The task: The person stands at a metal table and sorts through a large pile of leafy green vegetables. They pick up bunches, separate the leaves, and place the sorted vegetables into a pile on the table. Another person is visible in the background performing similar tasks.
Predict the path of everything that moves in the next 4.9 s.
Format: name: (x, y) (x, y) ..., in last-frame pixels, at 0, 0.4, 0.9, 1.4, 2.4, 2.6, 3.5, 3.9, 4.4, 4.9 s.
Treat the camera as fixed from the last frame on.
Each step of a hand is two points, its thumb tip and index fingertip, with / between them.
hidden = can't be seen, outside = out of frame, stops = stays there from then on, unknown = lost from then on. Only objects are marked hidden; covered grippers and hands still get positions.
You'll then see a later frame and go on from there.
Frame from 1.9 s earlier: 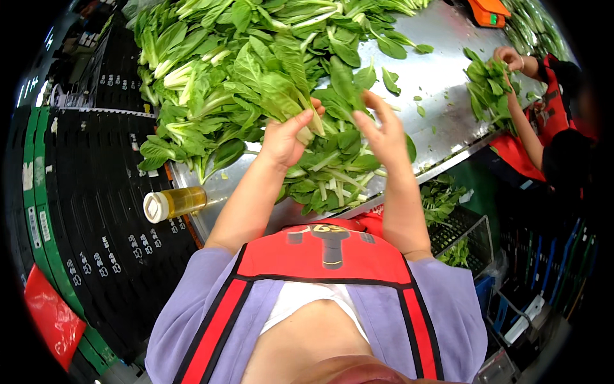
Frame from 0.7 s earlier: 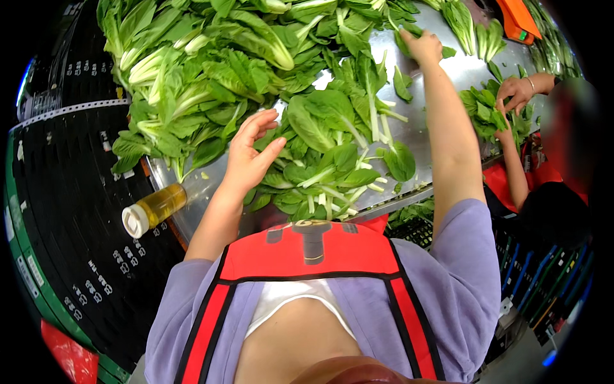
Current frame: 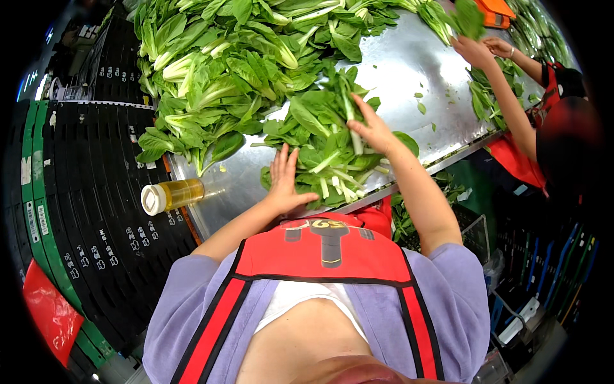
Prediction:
pile of loose green leaves: (321, 139) (316, 124) (409, 108) (448, 183) (412, 200) stops
dark gray plastic crate of greens: (470, 235) (470, 235) (470, 235) (470, 235) (470, 235) (470, 235) (470, 235) (470, 235) (489, 307) (468, 352)
single oval green leaf: (406, 145) (406, 145) (406, 145) (406, 145) (454, 202) hidden hidden hidden hidden hidden
left hand: (315, 193)/(294, 148) (322, 133)/(324, 119) (405, 169)/(429, 137) (344, 184)/(347, 165) (350, 336)/(368, 341) outside (481, 365)/(491, 358) (484, 216)/(504, 198) (388, 164)/(399, 143) (388, 162)/(398, 142)
right hand: (348, 124)/(354, 94) (314, 175)/(345, 122) (406, 174)/(458, 157) (438, 218)/(464, 212) (450, 221)/(456, 217) (441, 241)/(449, 239) (393, 263)/(394, 263) (410, 277)/(402, 274) (412, 287)/(413, 286) (383, 333)/(384, 330)

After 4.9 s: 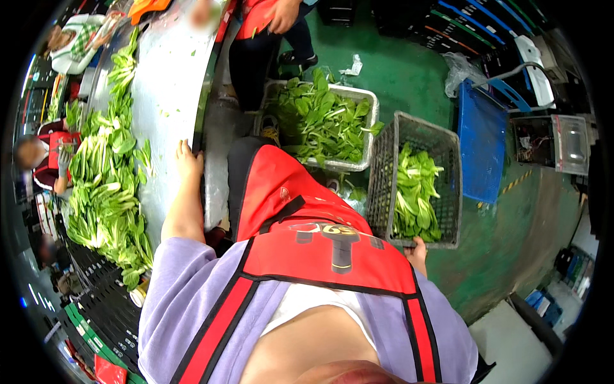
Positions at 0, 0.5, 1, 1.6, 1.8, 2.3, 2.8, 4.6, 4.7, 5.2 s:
dark gray plastic crate of greens: (415, 182) (421, 227) (414, 222) (408, 209) (408, 208) (405, 201) (405, 192) (409, 221) (411, 218) (412, 162)
right hand: (413, 238)/(414, 234) (396, 267)/(391, 270) (393, 256)/(388, 259) (392, 250)/(388, 253) (392, 248)/(388, 252) (392, 247)/(389, 252) (394, 238)/(391, 243) (397, 251)/(394, 253) (398, 250)/(395, 252) (405, 211)/(404, 210)

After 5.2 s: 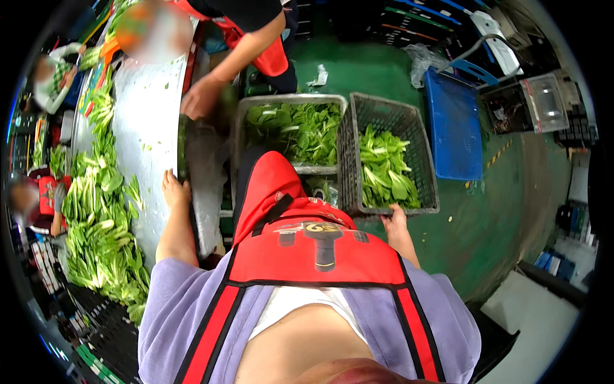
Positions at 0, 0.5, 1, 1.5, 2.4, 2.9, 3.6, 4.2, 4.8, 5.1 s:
dark gray plastic crate of greens: (388, 156) (338, 126) (316, 153) (316, 153) hidden hidden hidden hidden hidden hidden
small bunch of bok choy: hidden hidden hidden hidden (108, 293) (108, 293) (108, 293) (108, 293) (105, 264) (105, 240)
left hand: (185, 183)/(170, 171) (185, 186)/(172, 173) (193, 179)/(174, 169) (189, 257)/(169, 253) (194, 291)/(182, 299) (192, 290)/(181, 298) (147, 284)/(140, 296) (101, 281)/(104, 285) (105, 261)/(105, 267) (126, 229)/(114, 233)
right hand: (390, 204)/(390, 204) (336, 177)/(336, 180) (230, 100)/(204, 83) unknown

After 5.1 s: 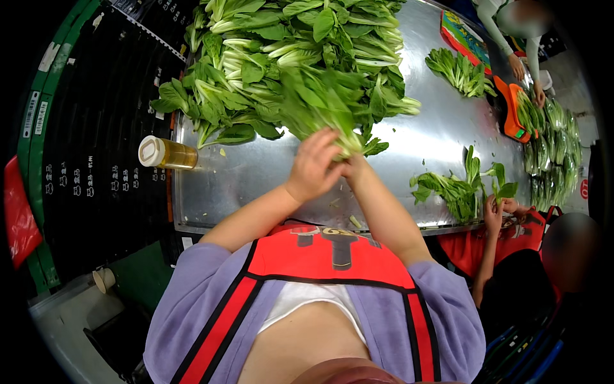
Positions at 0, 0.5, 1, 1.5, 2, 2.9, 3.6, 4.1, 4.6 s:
small bunch of bok choy: (321, 108) (409, 163) (394, 169) stops
large bunch of bok choy: (372, 34) (372, 34) (372, 34) (372, 34) (373, 35) (366, 45) (438, 106) (435, 131) (432, 125)
single bok choy head: hidden hidden (302, 111) (312, 124) (312, 124) (312, 124) (312, 124) (323, 123) (327, 127)
left hand: (339, 164)/(338, 146) (368, 203)/(385, 185) (340, 139)/(333, 113) (342, 143)/(339, 122) (361, 103)/(349, 87) (365, 65)/(360, 69) (422, 120)/(418, 132) (325, 137)/(314, 114) (312, 144)/(312, 126)
right hand: (343, 127)/(327, 127) (437, 170)/(436, 170) (416, 71)/(420, 66) (388, 6)/(387, 8) (389, 29)/(389, 22) (387, 47)/(394, 37) (448, 142)/(458, 135) (430, 179)/(442, 169) (384, 164)/(380, 153)

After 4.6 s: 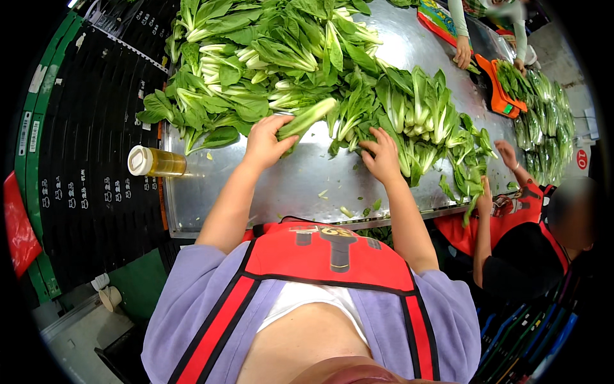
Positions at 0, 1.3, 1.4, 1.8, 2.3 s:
single bok choy head: (305, 119) (252, 123) (256, 127) (279, 122) (265, 133)
single bok choy leaf: hidden (344, 144) (297, 173) (275, 184) (245, 201)
left hand: (293, 138)/(291, 120) (267, 143)/(270, 136) (267, 147)/(275, 139) (281, 151)/(281, 143) (284, 161)/(276, 150)
right hand: (369, 151)/(363, 140) (325, 161)/(322, 161) (318, 175)/(321, 170) (303, 164)/(298, 159) (295, 169)/(298, 165)

